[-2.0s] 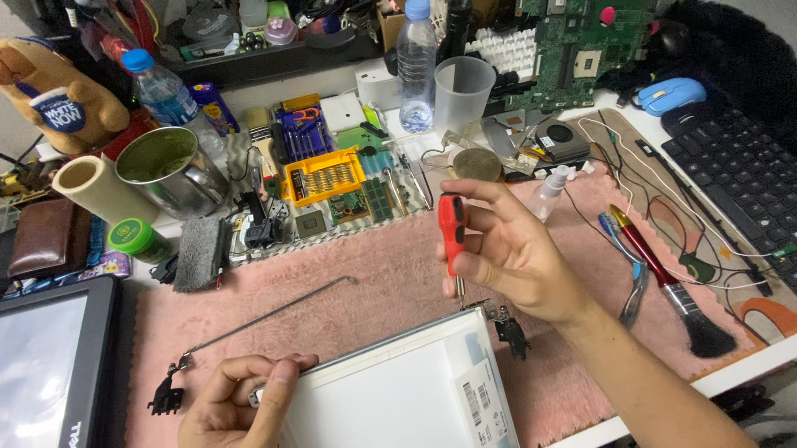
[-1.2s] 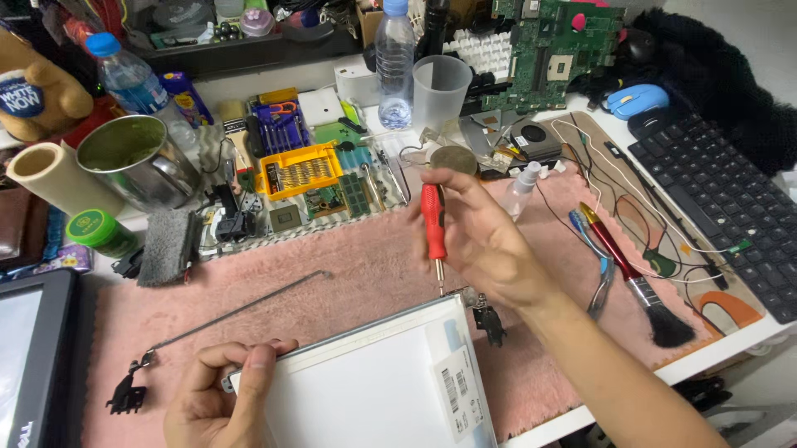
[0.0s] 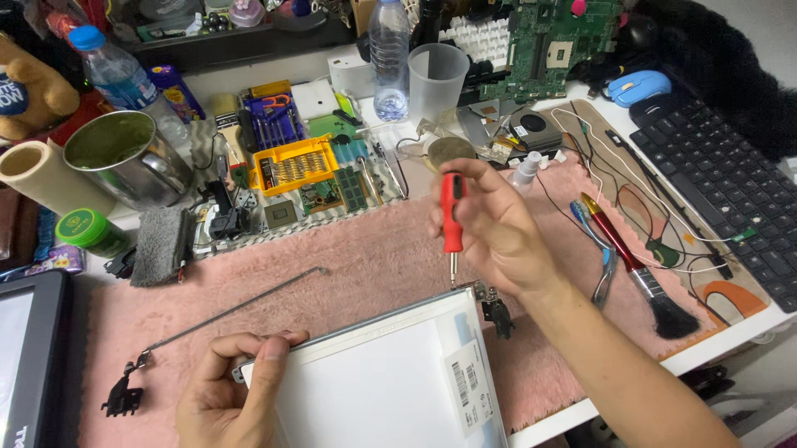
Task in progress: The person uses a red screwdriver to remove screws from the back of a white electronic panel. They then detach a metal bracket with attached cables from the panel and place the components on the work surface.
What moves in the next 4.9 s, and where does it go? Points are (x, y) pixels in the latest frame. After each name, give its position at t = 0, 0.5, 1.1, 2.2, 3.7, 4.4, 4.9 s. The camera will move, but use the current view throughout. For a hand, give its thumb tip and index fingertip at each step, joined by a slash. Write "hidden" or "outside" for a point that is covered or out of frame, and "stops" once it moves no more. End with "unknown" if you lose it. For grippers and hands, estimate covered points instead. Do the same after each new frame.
red screwdriver: (452, 225) (448, 224) (452, 224) (448, 218) (433, 261) (497, 262) (415, 242)
white LCD panel: (377, 383) (377, 385) (379, 385) (382, 386) (386, 404) stops
metal hinge bracket: (384, 314) (382, 315) (384, 315) (384, 314) (378, 342) (361, 329) (345, 293)
left hand: (277, 341)/(267, 352) (277, 340)/(267, 353) (278, 339)/(267, 354) (279, 339)/(264, 348) (281, 371)/(264, 382) (267, 339)/(260, 344) (289, 301)/(287, 297)
right hand: (460, 204)/(443, 170) (462, 205)/(446, 167) (458, 209)/(442, 168) (452, 211)/(448, 163) (403, 286)/(402, 282) (453, 266)/(452, 264) (392, 254)/(390, 243)

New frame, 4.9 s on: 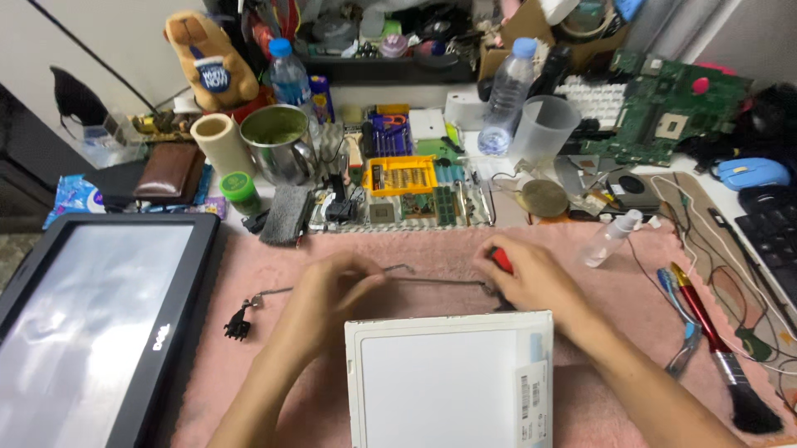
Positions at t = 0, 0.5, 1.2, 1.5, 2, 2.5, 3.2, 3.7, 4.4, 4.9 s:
red screwdriver: (501, 260) (470, 244) (503, 186) (501, 186) (542, 260) (556, 279) stops
white LCD panel: (448, 388) (448, 388) (448, 388) (448, 388) (448, 388) (448, 388) (486, 398) (480, 413) (517, 440) (515, 430)
metal hinge bracket: (442, 283) (430, 272) (415, 258) (412, 261) (358, 312) stops
left hand: (386, 279)/(383, 277) (423, 251)/(427, 247) (393, 269)/(394, 260) (389, 269)/(388, 263) (381, 241)/(381, 248) (334, 344)/(347, 363) (366, 434)/(399, 430) (362, 406)/(395, 412) (405, 434)/outside (412, 420)/(423, 431)
right hand: (477, 265)/(476, 255) (432, 249)/(428, 257) (482, 196)/(488, 199) (478, 194)/(479, 193) (513, 268)/(508, 232) (577, 347)/(558, 323) (579, 357)/(566, 304) (561, 394)/(540, 324) (591, 382)/(561, 316) (592, 371)/(566, 311)

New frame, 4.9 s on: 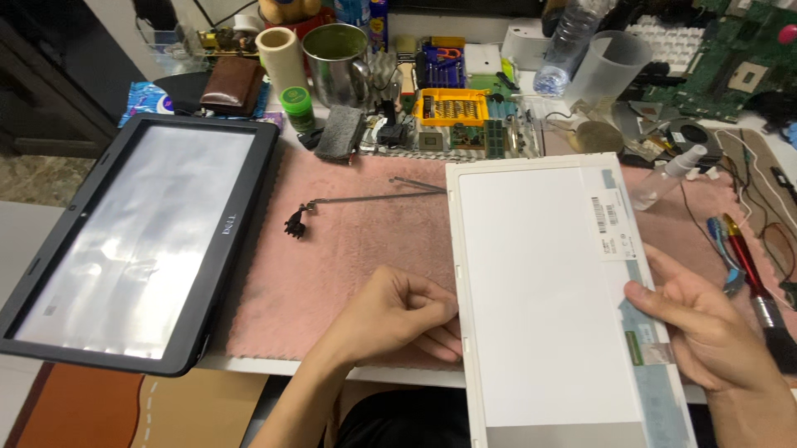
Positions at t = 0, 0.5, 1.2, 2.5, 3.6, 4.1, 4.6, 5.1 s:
white LCD panel: (557, 317) (487, 269) (201, 232) (186, 229) stops
metal hinge bracket: (359, 199) (359, 199) (359, 199) hidden (510, 222) (494, 265) (488, 264) (486, 262)
metal hinge bracket: (423, 185) (423, 185) (423, 185) (576, 168) (481, 205) (501, 188) (458, 210) (465, 208)
left hand: (455, 311)/(463, 322) (353, 255)/(352, 280) (103, 251)/(80, 226) (359, 177)/(370, 166) (473, 236)/(466, 233) (489, 227)/(484, 218) (456, 251)/(446, 247) (468, 248)/(458, 242)
right hand: (631, 290)/(609, 240) (549, 257)/(535, 219) (231, 213)/(259, 191) (565, 209)/(557, 206) (545, 246)/(523, 235) (534, 255)/(514, 243) (558, 281)/(541, 261) (576, 292)/(567, 273)

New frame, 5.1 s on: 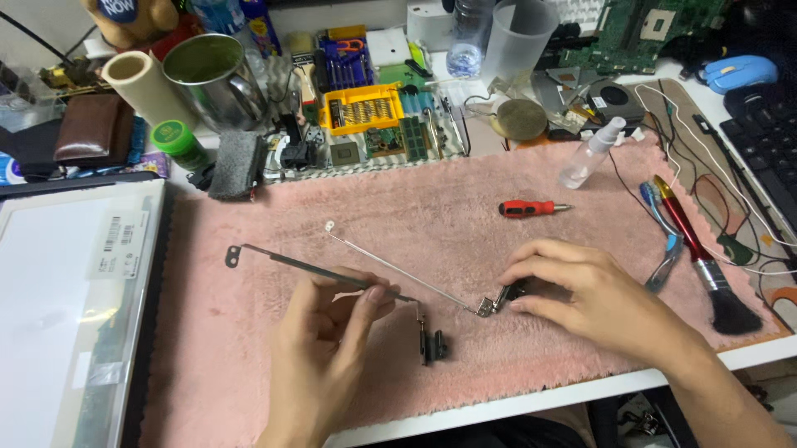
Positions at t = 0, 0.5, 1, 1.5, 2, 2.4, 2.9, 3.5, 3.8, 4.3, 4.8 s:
metal hinge bracket: (421, 281) (403, 246) (386, 265) (355, 268) (359, 262) (364, 268) (368, 269) (359, 262) stops
metal hinge bracket: (342, 277) (335, 278) (371, 262) (340, 268) (339, 269) (346, 270) (356, 264) (348, 255) stops
left hand: (379, 295)/(369, 288) (361, 288)/(349, 274) (377, 279)/(378, 242) (367, 283)/(374, 271) (370, 286)/(376, 266) (371, 284)/(374, 276) (383, 279)/(389, 278) (375, 273)/(375, 253) (375, 271)/(373, 249) (373, 269)/(374, 261) (374, 268)/(376, 253)
right hand: (511, 308)/(500, 287) (492, 285)/(491, 269) (458, 281)/(453, 265) (443, 275)/(438, 261) (444, 282)/(430, 258) (442, 287)/(428, 262) (448, 280)/(444, 262) (447, 272)/(442, 256) (444, 276)/(438, 259) stops

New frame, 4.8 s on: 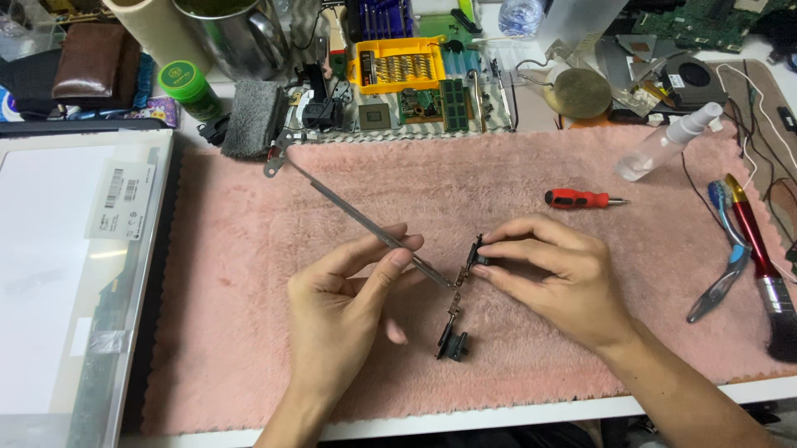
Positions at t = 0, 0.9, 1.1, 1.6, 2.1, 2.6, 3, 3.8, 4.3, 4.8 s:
metal hinge bracket: (386, 236) (386, 226) (387, 229) (390, 221) (388, 228) (383, 219) (401, 204) (456, 229) (459, 217) (423, 240)
metal hinge bracket: (382, 236) (380, 227) (384, 230) (374, 234) (384, 227) (379, 228) (398, 215) (444, 234) (468, 232) (430, 254)
small clear spray bottle: (665, 143) (665, 143) (665, 143) (665, 143) (665, 143) (665, 143) (665, 143) (665, 143) (552, 244) (493, 249)
left hand: (406, 258)/(407, 239) (406, 256)/(404, 231) (430, 281)/(426, 251) (419, 270)/(416, 261) (427, 276)/(418, 256) (429, 268)/(423, 254) (436, 257)/(440, 250) (473, 278)/(471, 262) (473, 271)/(462, 278) (450, 287)/(450, 282)
right hand: (478, 270)/(479, 255) (472, 279)/(468, 263) (473, 277)/(468, 264) (476, 277)/(472, 262) (480, 275)/(476, 262) (479, 280)/(475, 268) (477, 287)/(479, 271) (653, 154)/(743, 70) (534, 245)/(508, 207) (469, 246)/(443, 231)

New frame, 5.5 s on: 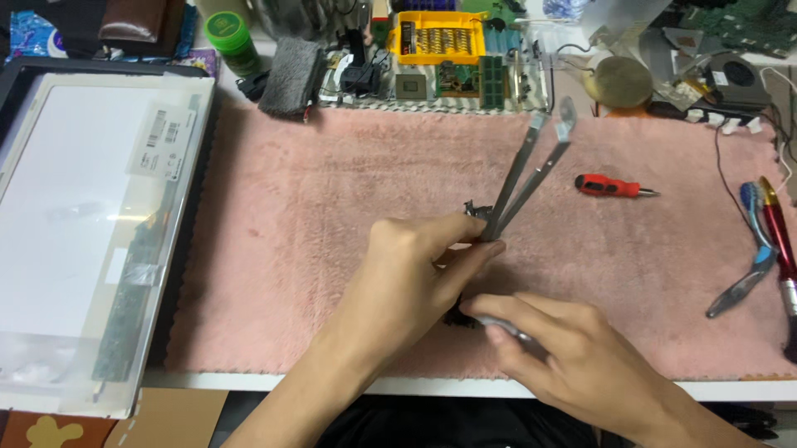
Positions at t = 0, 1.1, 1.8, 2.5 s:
metal hinge bracket: (511, 184) (369, 205) (395, 154) (416, 154)
metal hinge bracket: (516, 207) (364, 207) (396, 172) (406, 172)
small clear spray bottle: (513, 333) (704, 145) stops
red-handled paintbrush: (782, 255) (782, 255) outside (561, 213)
left hand: (496, 249)/(484, 250) (356, 203)/(364, 196) (428, 202)/(430, 201) (429, 204)/(385, 224)
right hand: (491, 335)/(468, 308) outside (749, 232)/(754, 217) (481, 212)/(486, 197)

